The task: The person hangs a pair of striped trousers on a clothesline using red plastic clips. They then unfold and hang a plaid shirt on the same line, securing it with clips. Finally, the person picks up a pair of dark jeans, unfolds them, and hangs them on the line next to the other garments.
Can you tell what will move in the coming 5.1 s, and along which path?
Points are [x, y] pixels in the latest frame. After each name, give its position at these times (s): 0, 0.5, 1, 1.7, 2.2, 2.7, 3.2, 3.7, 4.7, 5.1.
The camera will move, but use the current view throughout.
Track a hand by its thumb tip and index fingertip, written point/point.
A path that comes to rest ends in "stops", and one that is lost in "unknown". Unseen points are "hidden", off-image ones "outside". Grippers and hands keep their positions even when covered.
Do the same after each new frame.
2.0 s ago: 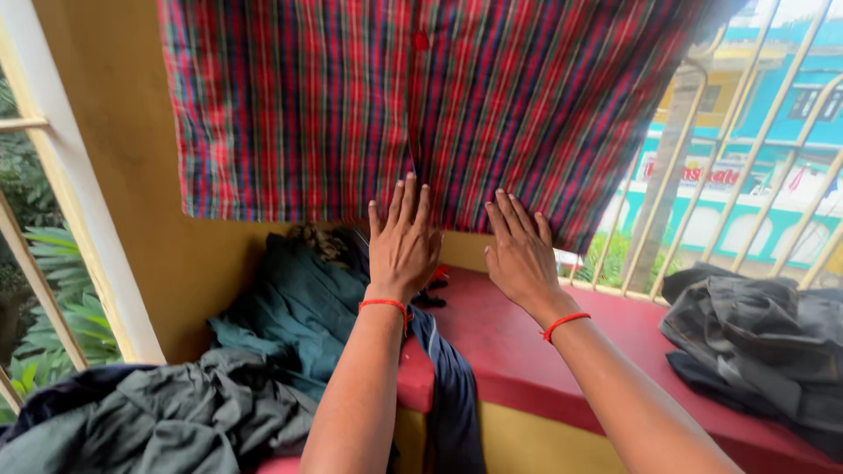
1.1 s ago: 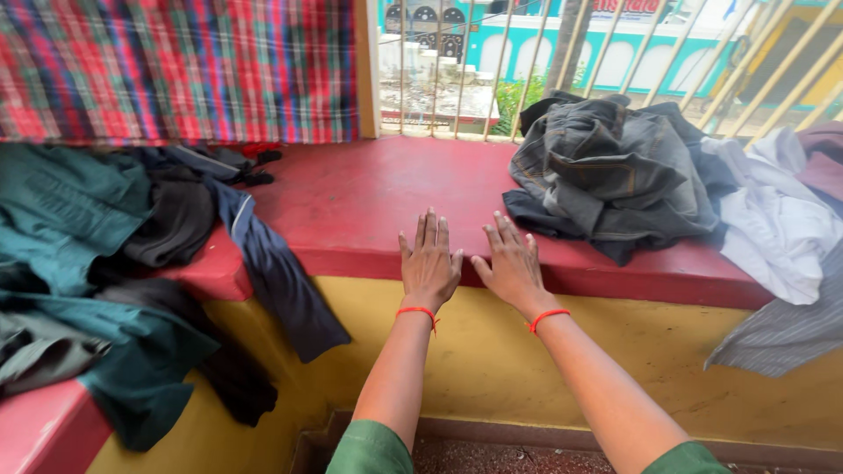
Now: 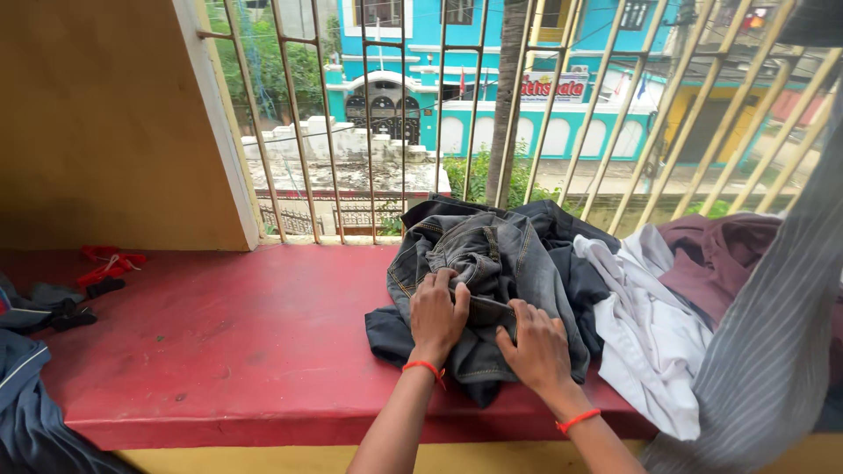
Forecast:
dark grey jeans: [485, 283] [488, 291] [480, 278] [494, 298] [508, 295] [504, 303] [498, 305] [491, 303] [506, 278] [491, 284]
left hand: [462, 286]/[454, 272] [447, 260]/[432, 273] [453, 248]/[438, 243] [432, 246]/[417, 239] [447, 267]/[437, 239] [446, 210]/[448, 206] [455, 276]/[445, 233] [399, 239]/[382, 220] [373, 220]/[366, 193] [391, 206]/[374, 233]
right hand: [500, 327]/[513, 304] [502, 325]/[509, 299] [470, 277]/[480, 237] [536, 285]/[516, 266] [553, 257]/[534, 261] [572, 299]/[541, 283] [571, 294]/[561, 293] [575, 275]/[565, 265] [635, 189]/[631, 192] [558, 182]/[567, 194]

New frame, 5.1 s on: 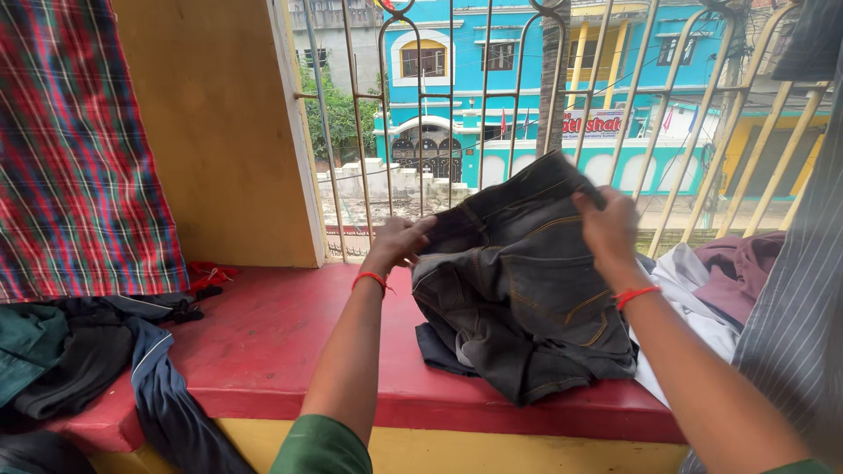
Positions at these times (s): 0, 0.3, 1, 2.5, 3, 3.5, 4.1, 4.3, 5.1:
dark grey jeans: [520, 283] [517, 298] [432, 382] [426, 436] outside outside outside outside outside
left hand: [436, 218]/[422, 242] [444, 269]/[441, 259] [306, 390]/[316, 372] [286, 390]/[274, 382] [319, 450]/[312, 427] outside [342, 437]/[330, 425] [374, 450]/[361, 430] [334, 438]/[322, 421]
right hand: [575, 196]/[584, 206] [439, 338]/[433, 296] [416, 293]/[416, 278] [454, 404]/[476, 399] outside outside/[570, 468] outside/[556, 455] outside outside

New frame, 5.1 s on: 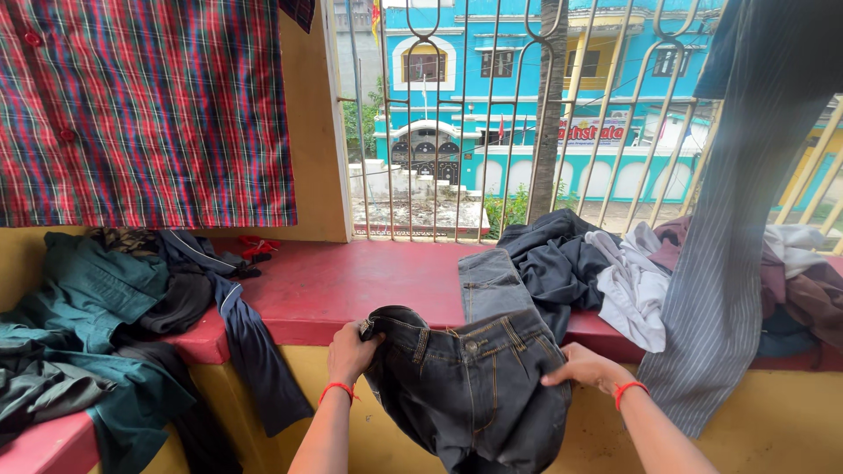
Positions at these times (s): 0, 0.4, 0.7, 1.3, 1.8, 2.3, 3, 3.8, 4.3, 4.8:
dark grey jeans: [472, 392] [498, 454] [485, 418] [398, 410] outside outside [397, 363] [431, 144] outside outside
left hand: [384, 336]/[374, 328] [396, 426]/[397, 413] [389, 340]/[379, 327] [259, 290]/[244, 296] [31, 386]/[6, 394] [34, 369]/outside [229, 201]/[197, 207] [283, 14]/outside outside outside
right hand: [546, 386]/[541, 377] outside/[589, 472] [604, 397]/[607, 390] [510, 329]/[505, 310] [363, 380]/[368, 365] [433, 404]/[432, 386] [569, 190]/[593, 205] [504, 92]/outside outside outside

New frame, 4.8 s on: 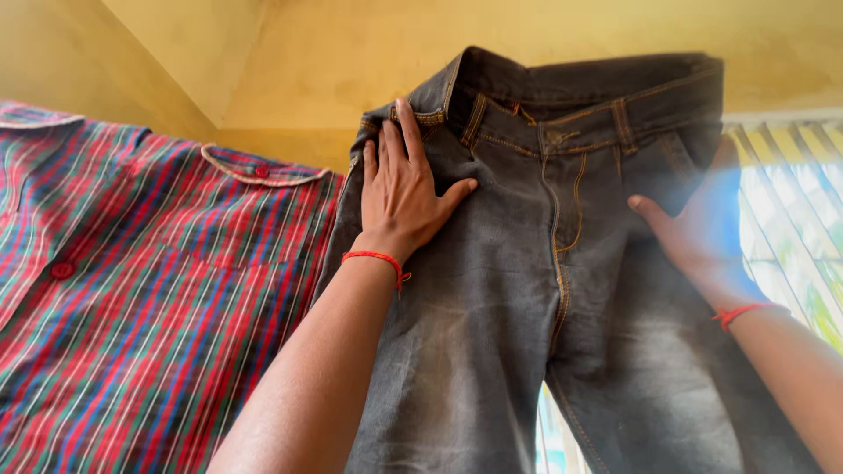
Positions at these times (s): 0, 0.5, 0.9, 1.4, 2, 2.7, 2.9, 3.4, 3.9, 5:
dark grey jeans: [553, 303] [531, 299] [530, 335] [543, 345] [526, 347] [573, 369] [554, 372] [540, 405] [573, 427] outside
left hand: [475, 185]/[394, 101] [470, 186]/[409, 121] [456, 234]/[429, 221] [561, 228]/[505, 245] [532, 231]/[495, 248] [621, 261]/[557, 285] [573, 261]/[532, 286] [597, 283]/[564, 287] [645, 294]/[587, 311] [602, 315]/[570, 318]
right hand: [630, 203]/[730, 136] [597, 218]/[619, 186] [611, 266]/[619, 246] [602, 242]/[600, 250] [634, 257]/[655, 289] [597, 268]/[594, 282] [606, 282]/[615, 307] [653, 300]/[664, 321] [774, 317]/[795, 332] [770, 360]/[777, 365]

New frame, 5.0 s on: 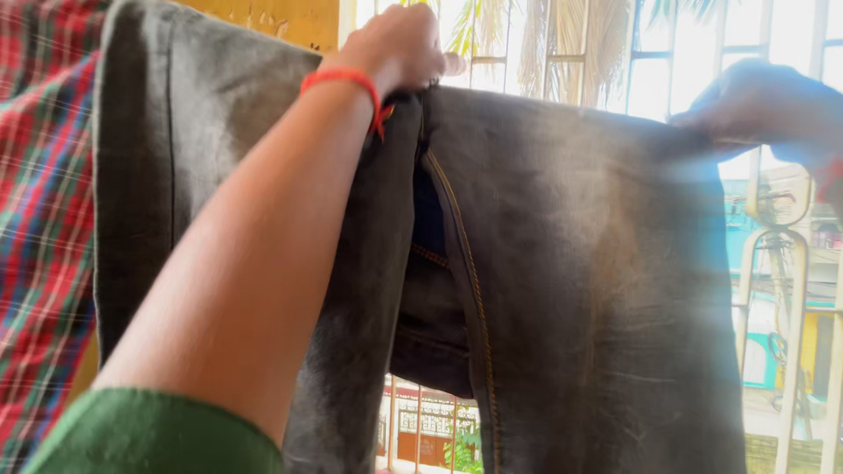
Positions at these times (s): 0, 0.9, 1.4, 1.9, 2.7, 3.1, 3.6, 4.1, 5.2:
dark grey jeans: [441, 257] [415, 229] [381, 225] [345, 213] [493, 225] [441, 223] [443, 199] [438, 179] [385, 177]
left hand: [466, 57]/[434, 65] outside outside outside outside/[175, 23] [250, 21]/[211, 6] outside outside outside
right hand: [682, 113]/[691, 119] [491, 59]/[515, 84] [434, 35]/[444, 12] [304, 35]/[351, 30] [491, 65]/[512, 81] [480, 68]/[497, 90] [492, 31]/[487, 45] [464, 7]/[484, 20] outside/[413, 29]

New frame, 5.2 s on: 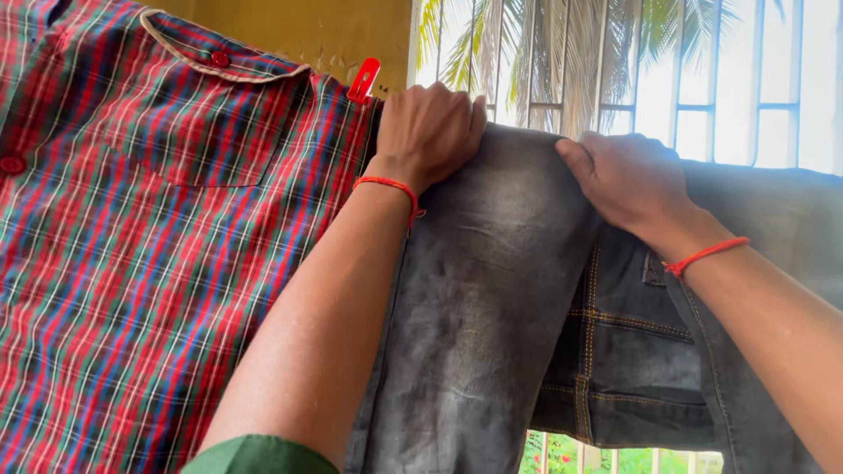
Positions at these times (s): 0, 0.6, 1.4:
dark grey jeans: [573, 296] [583, 316] [590, 339]
left hand: [481, 99]/[449, 131] [473, 133]/[446, 119] [642, 179]/[583, 145]
right hand: [559, 150]/[585, 170] [562, 158]/[609, 125] [672, 173]/[682, 144]

